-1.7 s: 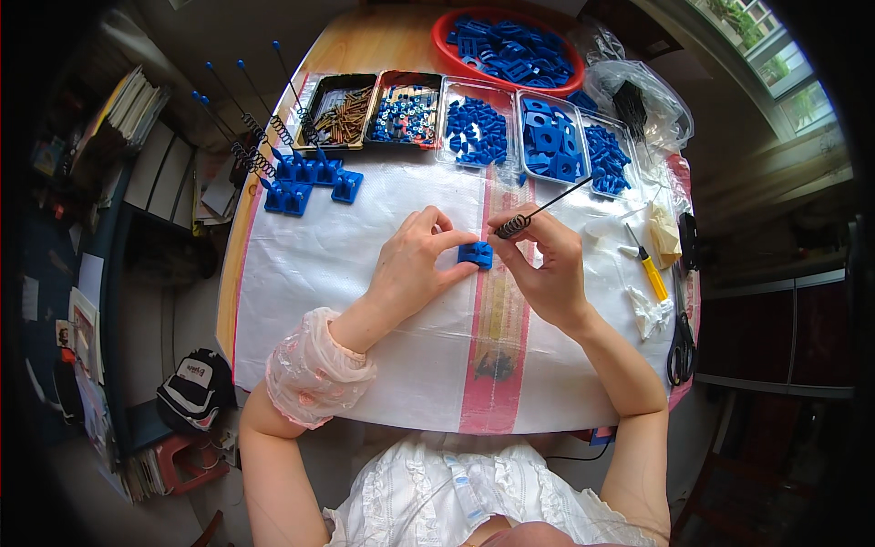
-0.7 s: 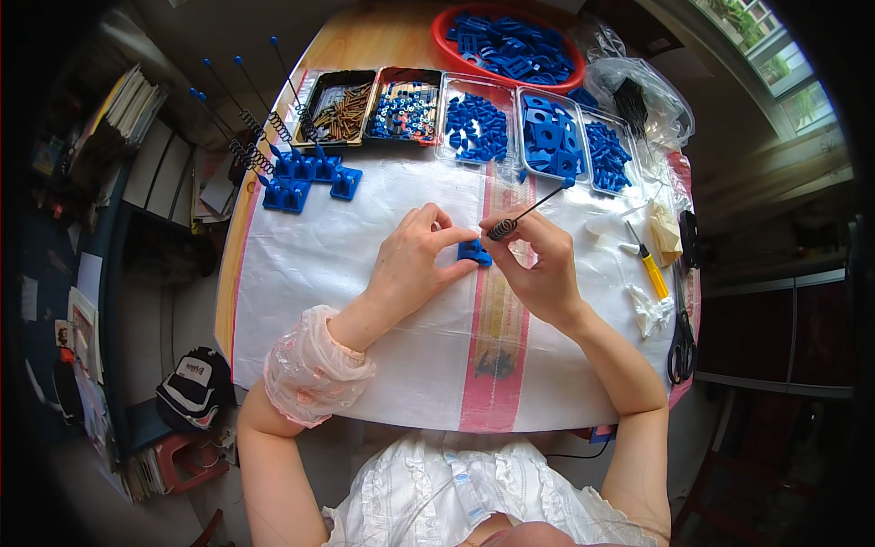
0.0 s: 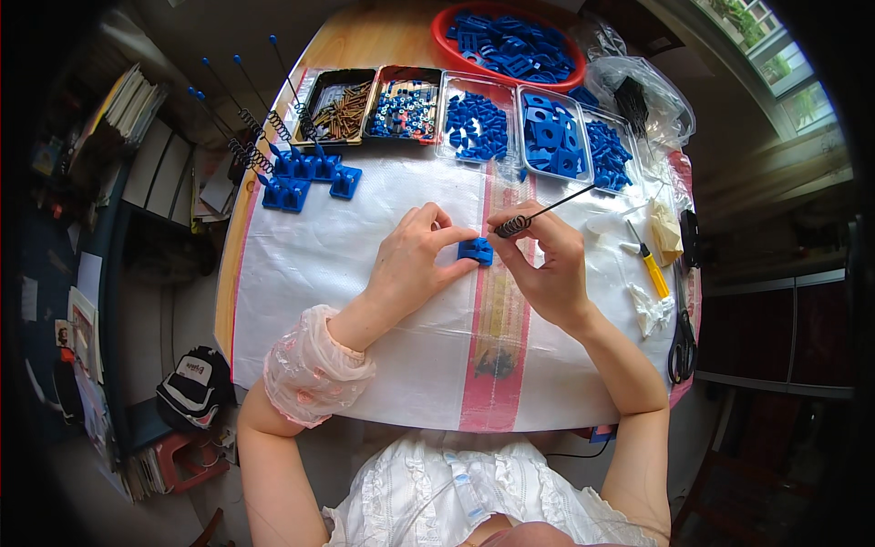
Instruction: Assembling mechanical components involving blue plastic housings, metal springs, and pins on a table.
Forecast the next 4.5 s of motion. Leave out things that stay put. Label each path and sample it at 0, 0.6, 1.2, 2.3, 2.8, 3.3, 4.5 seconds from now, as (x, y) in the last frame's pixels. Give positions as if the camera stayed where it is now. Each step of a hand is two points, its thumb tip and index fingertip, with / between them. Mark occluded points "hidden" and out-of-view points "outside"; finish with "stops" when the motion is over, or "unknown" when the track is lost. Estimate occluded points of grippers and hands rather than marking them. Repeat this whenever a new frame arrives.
black spring rod with blue tip: (522, 222) (519, 221) (520, 220) (513, 221) (508, 222) (501, 223) (500, 225)

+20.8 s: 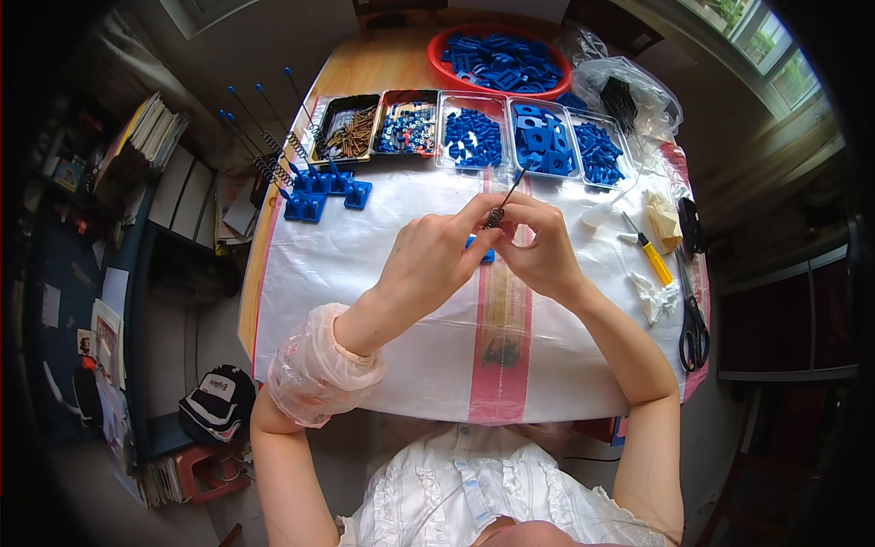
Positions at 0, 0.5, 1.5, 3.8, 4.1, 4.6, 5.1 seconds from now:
small white glue bottle: (597, 216) (597, 216) (597, 216) (584, 245) (580, 242) stops
right hand: (487, 235)/(486, 229) (482, 233)/(484, 224) (650, 221)/(648, 205) (594, 231)/(588, 240) (586, 230)/(580, 240) (588, 225)/(582, 231) (582, 227)/(578, 230)

